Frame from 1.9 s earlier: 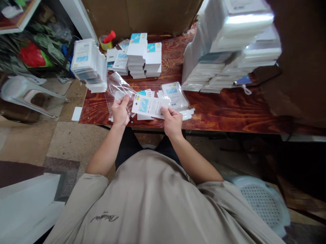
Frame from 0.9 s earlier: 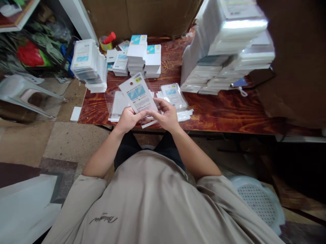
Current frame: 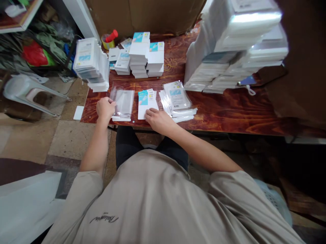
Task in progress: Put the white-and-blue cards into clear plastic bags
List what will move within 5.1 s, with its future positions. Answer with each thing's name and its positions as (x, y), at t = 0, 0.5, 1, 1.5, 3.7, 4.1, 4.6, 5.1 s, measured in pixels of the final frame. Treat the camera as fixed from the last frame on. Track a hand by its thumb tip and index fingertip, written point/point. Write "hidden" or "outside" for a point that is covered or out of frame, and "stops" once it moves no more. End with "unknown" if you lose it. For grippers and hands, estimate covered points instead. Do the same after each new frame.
white-and-blue card: (146, 104) (146, 106) (155, 100) (151, 99) (176, 95) stops
clear plastic bag: (114, 97) (119, 90) (113, 87) (119, 89) (177, 96) stops
white-and-blue card: hidden hidden hidden hidden (147, 108) (149, 114) (146, 105) (148, 88)
clear plastic bag: hidden hidden hidden hidden (116, 97) (120, 91) (126, 86) (149, 89)
left hand: (115, 103)/(113, 103) (125, 93)/(121, 95) (121, 87)/(119, 92) (131, 90)/(128, 94) (114, 96)/(114, 97) (123, 85)/(120, 90) (137, 89)/(133, 93) (149, 103)/(154, 105)
right hand: (148, 119)/(147, 119) (148, 121)/(147, 121) (158, 105)/(156, 108) (164, 98)/(164, 103) (146, 124)/(148, 125) (163, 109)/(165, 114) (154, 116)/(155, 116) (154, 107)/(155, 108)

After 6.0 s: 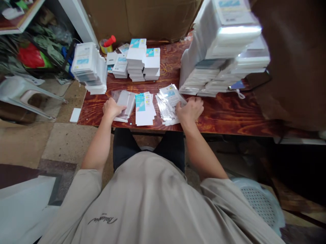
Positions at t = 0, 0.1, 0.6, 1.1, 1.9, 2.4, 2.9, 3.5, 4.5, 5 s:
white-and-blue card: (143, 110) (143, 110) (142, 110) (146, 120) (149, 109) (139, 107) (140, 97) (174, 98) stops
clear plastic bag: hidden hidden (111, 96) (117, 95) (122, 93) (116, 92) (142, 98) (174, 99) stops
clear plastic bag: hidden hidden hidden hidden hidden hidden hidden hidden (112, 92) (123, 93)
left hand: (127, 108)/(115, 102) (126, 108)/(114, 102) (117, 104)/(115, 103) (119, 93)/(116, 99) (124, 95)/(122, 99) (129, 101)/(130, 105) (146, 114)/(145, 113) (126, 106)/(117, 104) (115, 98)/(114, 102) (131, 97)/(129, 101)
right hand: (181, 103)/(186, 100) (172, 103)/(174, 101) (146, 124)/(146, 124) (158, 115)/(158, 119) (162, 110)/(161, 113) (154, 115)/(150, 117) (142, 118)/(147, 113) (180, 102)/(183, 106) (148, 120)/(146, 122) (162, 107)/(160, 117)

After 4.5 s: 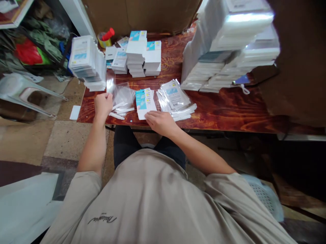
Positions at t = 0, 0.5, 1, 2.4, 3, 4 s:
white-and-blue card: (144, 104) (149, 105) (147, 102) (174, 94) stops
clear plastic bag: (111, 88) (123, 89) (113, 92) (174, 95) stops
left hand: (114, 95)/(114, 98) (130, 93)/(129, 97) (128, 96)/(128, 98) (125, 105)/(115, 101) (119, 97)/(119, 101) (130, 91)/(127, 95)
right hand: (148, 117)/(147, 119) (163, 103)/(161, 114) (163, 105)/(157, 109) (172, 99)/(177, 94) (149, 118)/(148, 118) (159, 104)/(161, 109)

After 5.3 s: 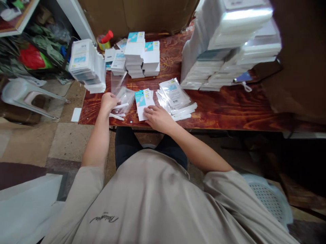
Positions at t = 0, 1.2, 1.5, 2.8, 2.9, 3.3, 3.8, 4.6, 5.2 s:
white-and-blue card: (143, 105) (149, 103) (138, 105) (134, 99) (142, 99) (172, 92) stops
clear plastic bag: (118, 87) (120, 86) (118, 88) (134, 100) (142, 100) (172, 93) stops
white-and-blue card: hidden hidden hidden hidden hidden (145, 106) (144, 105) (140, 109) (135, 103)
clear plastic bag: hidden hidden hidden hidden hidden hidden (117, 97) (112, 89) (108, 91)
left hand: (120, 101)/(117, 99) (130, 99)/(132, 101) (123, 95)/(126, 98) (139, 105)/(139, 104) (137, 102)/(136, 103) (122, 107)/(112, 101) (114, 101)/(114, 104) (117, 90)/(118, 97) (122, 93)/(124, 98)
right hand: (147, 120)/(145, 116) (161, 104)/(162, 110) (150, 111)/(151, 115) (145, 113)/(151, 107) (156, 103)/(160, 99) (170, 100)/(175, 95) (148, 120)/(147, 121) (148, 107)/(151, 109) (145, 104)/(147, 107)

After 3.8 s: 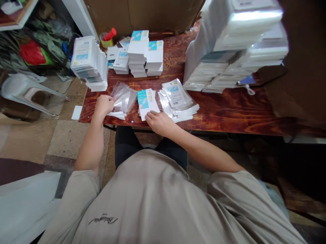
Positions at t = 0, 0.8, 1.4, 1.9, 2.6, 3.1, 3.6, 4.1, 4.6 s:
white-and-blue card: (146, 105) (142, 109) (137, 103) (133, 93) (176, 93) stops
clear plastic bag: (119, 96) (115, 88) (111, 90) (133, 94) (177, 95) stops
white-and-blue card: hidden hidden hidden hidden (146, 106) (160, 99) (152, 104) (144, 105) (142, 103)
clear plastic bag: hidden hidden hidden hidden (122, 97) (118, 89) (120, 88) (121, 86) (142, 105)
left hand: (116, 100)/(115, 103) (119, 89)/(120, 96) (125, 92)/(126, 97) (143, 104)/(142, 104) (124, 108)/(119, 106) (124, 91)/(122, 96) (132, 91)/(129, 95) (130, 95)/(128, 96) (147, 109)/(145, 107)
right hand: (149, 120)/(149, 121) (150, 107)/(153, 109) (147, 103)/(149, 107) (141, 109)/(145, 101) (150, 118)/(150, 109) (168, 106)/(163, 108) (165, 104)/(161, 109) (154, 114)/(154, 123) (147, 115)/(154, 104)

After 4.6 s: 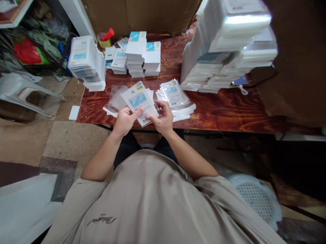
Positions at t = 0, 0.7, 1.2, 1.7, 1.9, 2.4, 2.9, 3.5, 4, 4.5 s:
white-and-blue card: (140, 103) (148, 98) (174, 92) (175, 95) (175, 95) (175, 95) (175, 95) (175, 95) (175, 95) hidden
clear plastic bag: (140, 104) (149, 99) (174, 92) (175, 96) (175, 96) (175, 96) (175, 96) (175, 96) (175, 96) hidden
white-and-blue card: hidden hidden (146, 106) (145, 108) (146, 109) (146, 104) (147, 108) (141, 108) (145, 99) (170, 95)
clear plastic bag: hidden hidden (123, 98) (121, 97) (120, 98) (114, 91) (119, 90) (113, 88) (146, 100) (171, 96)
left hand: (145, 109)/(142, 107) (151, 111)/(147, 112) (123, 105)/(114, 102) (119, 104)/(113, 101) (115, 99)/(113, 101) (115, 90)/(114, 94) (127, 90)/(126, 94) (129, 93)/(129, 96) (147, 105)/(145, 108) unknown
right hand: (145, 115)/(152, 104) (158, 103)/(161, 96) (161, 106)/(163, 99) (150, 120)/(149, 119) (149, 121)/(150, 121) (160, 107)/(158, 116) (158, 110)/(155, 116) (150, 118)/(148, 122) (159, 105)/(161, 103) (178, 98)/(181, 97)

